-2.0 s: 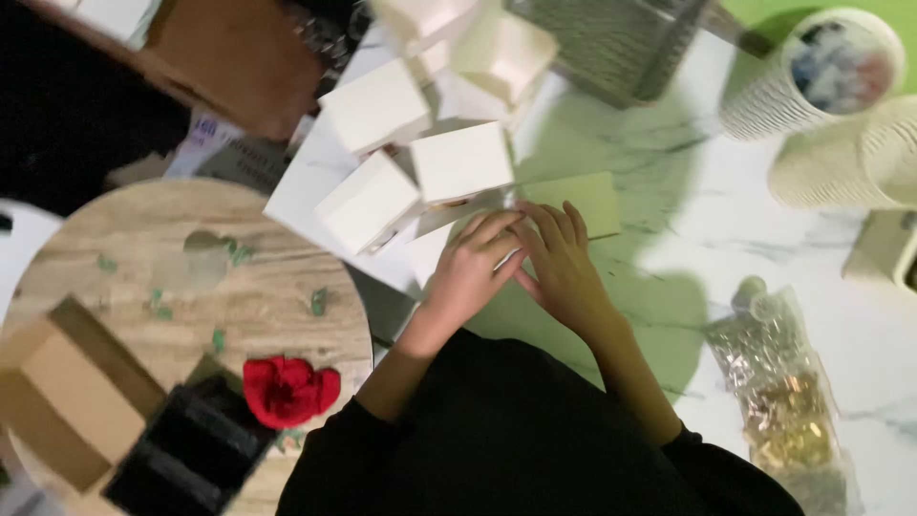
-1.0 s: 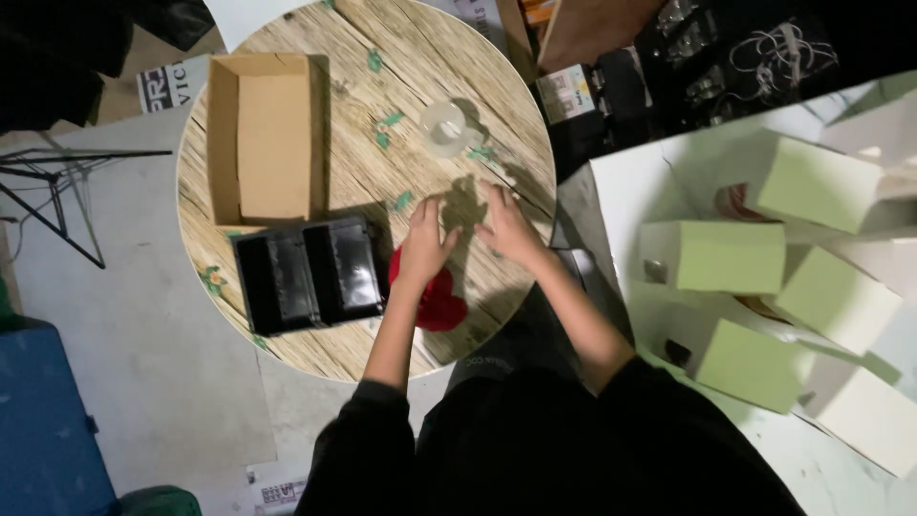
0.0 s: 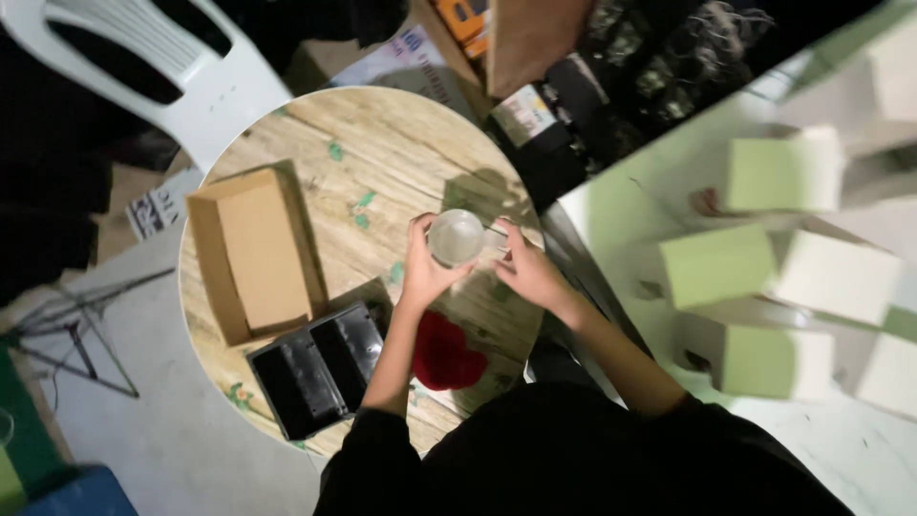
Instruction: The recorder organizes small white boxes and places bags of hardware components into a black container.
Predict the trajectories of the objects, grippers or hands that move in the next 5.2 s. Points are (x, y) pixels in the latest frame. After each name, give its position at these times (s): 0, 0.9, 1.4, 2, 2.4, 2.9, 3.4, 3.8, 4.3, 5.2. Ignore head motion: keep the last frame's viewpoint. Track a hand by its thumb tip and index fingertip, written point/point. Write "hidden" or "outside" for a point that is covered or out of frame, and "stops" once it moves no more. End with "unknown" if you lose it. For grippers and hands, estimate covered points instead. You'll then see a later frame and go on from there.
frosted glass mug: (457, 238) outside outside outside hidden hidden hidden hidden hidden hidden
left hand: (473, 261)/(436, 217) (811, 228)/(814, 123) outside (909, 212)/outside (865, 237)/outside (826, 228)/(888, 188) (827, 224)/(891, 194) (851, 219)/(903, 179) (844, 196)/(887, 182) (859, 238)/(886, 201)
right hand: (493, 264)/(500, 220) (897, 166)/(909, 141) outside outside (854, 240)/outside (844, 249)/(900, 178) (829, 247)/(873, 180) outside outside (906, 256)/outside

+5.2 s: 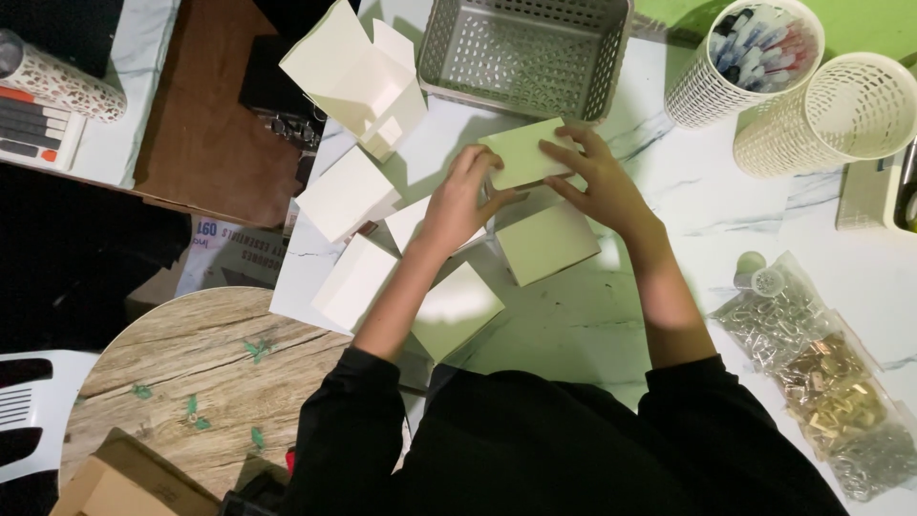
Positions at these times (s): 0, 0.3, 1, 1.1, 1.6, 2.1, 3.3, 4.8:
small white box with dark window: (352, 282) (352, 282) (352, 282) (352, 282) (352, 282) (352, 282) (175, 424) (137, 444)
small white box with dark window: (456, 311) (456, 311) (456, 311) (456, 311) (456, 311) (456, 311) (285, 409) (173, 377)
small white box with flap lid: (526, 156) (523, 153) (515, 151) (514, 151) (516, 153) (502, 231) stops
left hand: (511, 197)/(497, 166) (498, 196)/(503, 174) (490, 192)/(494, 179) (491, 193)/(492, 182) (486, 198)/(492, 191) (425, 238)/(413, 203) (211, 441)/(115, 449) (214, 431)/(136, 410)
right hand: (549, 185)/(541, 147) (559, 183)/(535, 153) (557, 179)/(535, 158) (556, 178)/(536, 161) (562, 183)/(533, 167) (464, 250)/(440, 216) (300, 428)/(235, 395) (227, 403)/(145, 388)

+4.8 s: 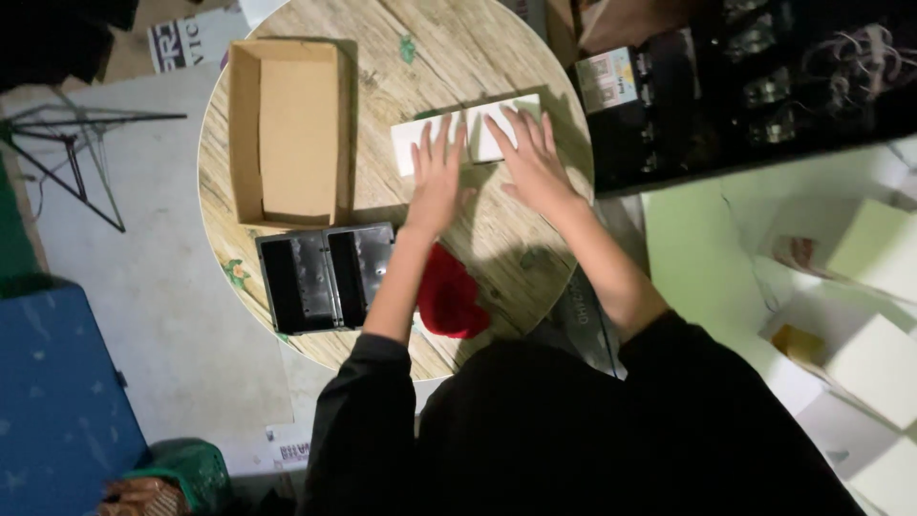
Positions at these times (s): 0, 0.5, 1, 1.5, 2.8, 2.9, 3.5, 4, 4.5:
small white box with dark window: (428, 145) (402, 155) stops
small white box with dark window: (504, 128) (465, 140) stops
small white box with amber window: (871, 367) (871, 367) (871, 367) (831, 357) (399, 231) (398, 223) (401, 216) (403, 207) (439, 241)
small white box: (884, 477) (884, 477) (884, 477) (892, 444) (478, 217) (469, 209) (462, 200) (461, 194) (517, 291)
left hand: (472, 196)/(462, 124) (656, 288)/(683, 224) (791, 379)/(911, 322) (747, 358)/(842, 303) (417, 253)/(400, 194) (418, 246)/(403, 188) (425, 241)/(419, 186) (431, 233)/(424, 182) (511, 247)/(519, 194)
right hand: (504, 190)/(488, 116) (671, 297)/(718, 235) (827, 464)/outside (817, 434)/(908, 400) (488, 233)/(467, 180) (477, 220)/(461, 177) (479, 222)/(458, 172) (479, 217)/(458, 170) (534, 246)/(545, 191)

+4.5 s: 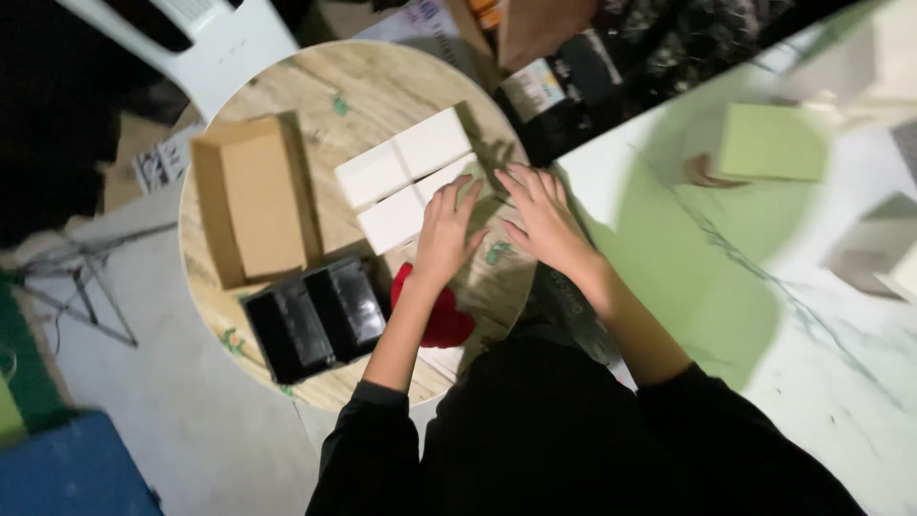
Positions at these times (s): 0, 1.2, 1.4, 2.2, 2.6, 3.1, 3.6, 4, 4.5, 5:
small white box with red window: (767, 143) (717, 188) (723, 213) (519, 215) (370, 184) (377, 178) (381, 186) (393, 192) (416, 207) hidden
small white box with flap lid: (881, 254) outside outside (667, 204) (466, 140) (444, 148) (446, 153) (456, 164) (485, 182) (485, 182)
left hand: (484, 234)/(479, 181) (714, 231)/(766, 154) (715, 252)/(762, 174) (522, 253)/(506, 172) (384, 220)/(342, 150) (389, 210)/(370, 143) (391, 216)/(382, 152) (408, 213)/(385, 158) (562, 227)/(563, 184) (748, 231)/(781, 164)
right hand: (505, 225)/(501, 171) (820, 276)/(899, 200) (808, 260)/(868, 197) (599, 234)/(589, 168) (469, 177)/(439, 102) (451, 180)/(422, 120) (451, 189)/(419, 128) (460, 197)/(424, 139) (572, 243)/(577, 180) (822, 220)/(894, 167)

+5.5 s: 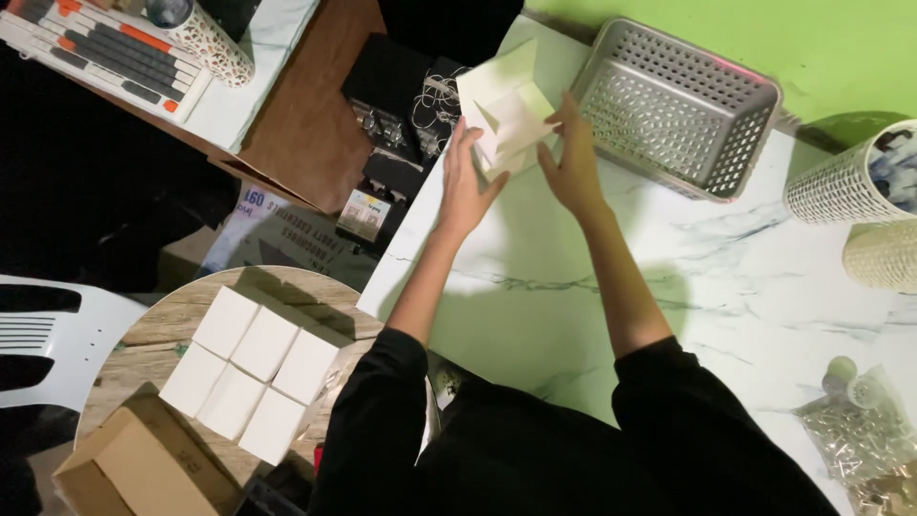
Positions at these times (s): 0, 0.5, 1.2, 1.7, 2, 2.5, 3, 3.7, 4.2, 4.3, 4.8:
small white box with open window: (507, 115) (511, 126) (479, 174) (475, 177) (474, 173) (478, 178) (476, 179) (415, 277) (357, 435) (354, 437) (289, 465)
red cloth: (318, 454) (318, 454) (318, 454) (318, 454) (318, 454) (318, 454) (318, 454) (318, 454) (318, 454) (318, 454) outside
left hand: (505, 176)/(478, 129) (500, 168)/(489, 139) (454, 198)/(453, 179) (452, 214)/(446, 156) (454, 199)/(457, 173) (456, 200)/(449, 187) (454, 213)/(455, 195) (428, 292)/(394, 235) (385, 437)/(325, 414) (380, 439)/(326, 419) (349, 488)/(298, 471)
right hand: (539, 147)/(566, 94) (542, 127)/(551, 89) (512, 198)/(497, 166) (515, 206)/(496, 173) (512, 204)/(496, 173) (508, 204)/(496, 180) (510, 204)/(498, 182) (455, 287)/(449, 233) (405, 399)/(361, 382) (399, 404)/(357, 390) (381, 436)/(338, 414)

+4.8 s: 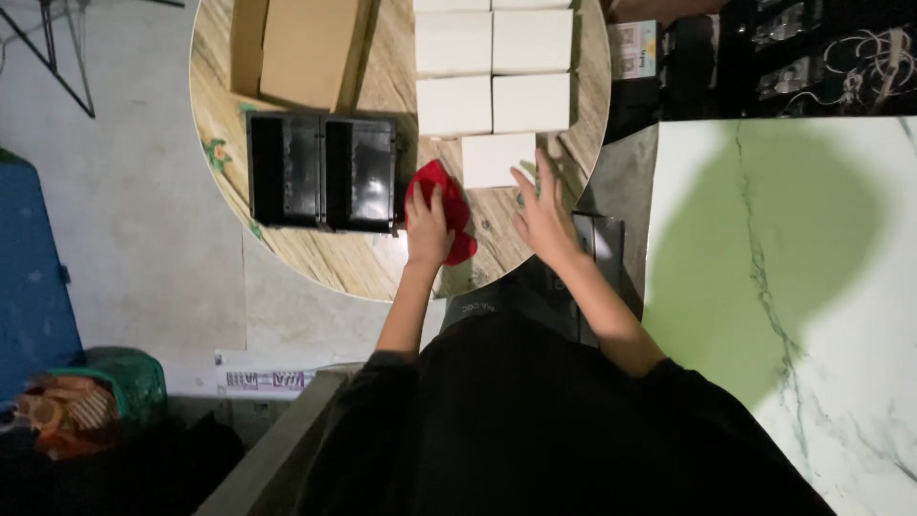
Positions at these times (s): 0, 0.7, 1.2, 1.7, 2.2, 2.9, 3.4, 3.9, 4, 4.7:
red cloth: (441, 214) (471, 224) (496, 213) (500, 204) (505, 244) (505, 244) (505, 244) (505, 244) (505, 244) hidden
black two-compartment plastic container: (321, 172) (321, 172) (321, 172) (321, 172) (386, 182) (451, 183) (681, 288) (779, 449) (787, 454) (843, 459)
left hand: (452, 233)/(437, 185) (464, 211)/(476, 204) (467, 229)/(456, 207) (436, 214)/(435, 198) (383, 227)/(367, 206) (437, 274)/(419, 244) (643, 398)/(667, 372) outside outside outside
right hand: (519, 218)/(513, 168) (467, 255)/(487, 205) (507, 242)/(518, 214) (471, 236)/(469, 209) (433, 225)/(445, 213) (521, 284)/(535, 273) (692, 469)/(709, 478) outside outside outside

